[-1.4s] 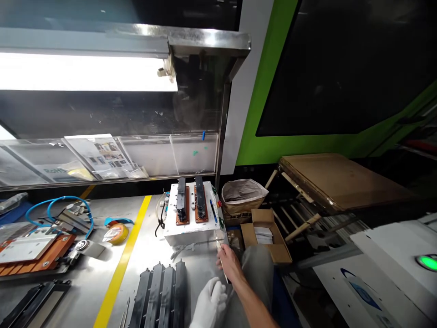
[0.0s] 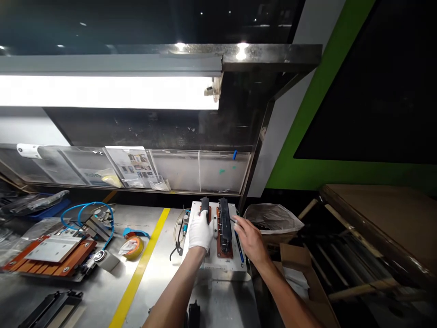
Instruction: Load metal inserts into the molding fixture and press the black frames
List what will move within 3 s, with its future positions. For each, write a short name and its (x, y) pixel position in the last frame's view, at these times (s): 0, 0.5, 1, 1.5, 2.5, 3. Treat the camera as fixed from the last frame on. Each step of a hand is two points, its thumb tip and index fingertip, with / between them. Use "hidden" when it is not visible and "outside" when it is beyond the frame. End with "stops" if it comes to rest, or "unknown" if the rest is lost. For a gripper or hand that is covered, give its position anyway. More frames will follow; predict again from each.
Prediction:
thin metal hand tool: (236, 222) (212, 213) (211, 211) (211, 210) (210, 223) (210, 230)
left hand: (211, 219)/(207, 213) (208, 219)/(210, 215) (208, 220)/(209, 213) (208, 221)/(208, 211) (208, 217)/(206, 207) (205, 238)/(200, 228)
right hand: (237, 227)/(232, 218) (215, 214)/(207, 214) (216, 213)/(208, 214) (215, 211)/(207, 213) (223, 211)/(215, 207) (216, 232)/(207, 232)

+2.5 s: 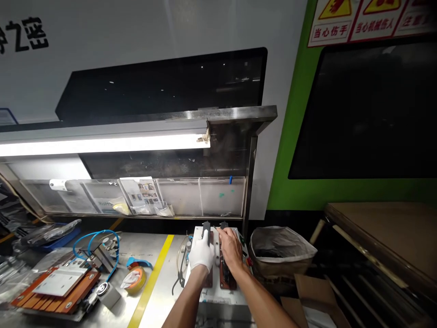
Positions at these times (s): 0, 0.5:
left hand: (209, 242)/(207, 233) (206, 266)/(203, 255)
right hand: (223, 236)/(216, 232) (216, 259)/(208, 259)

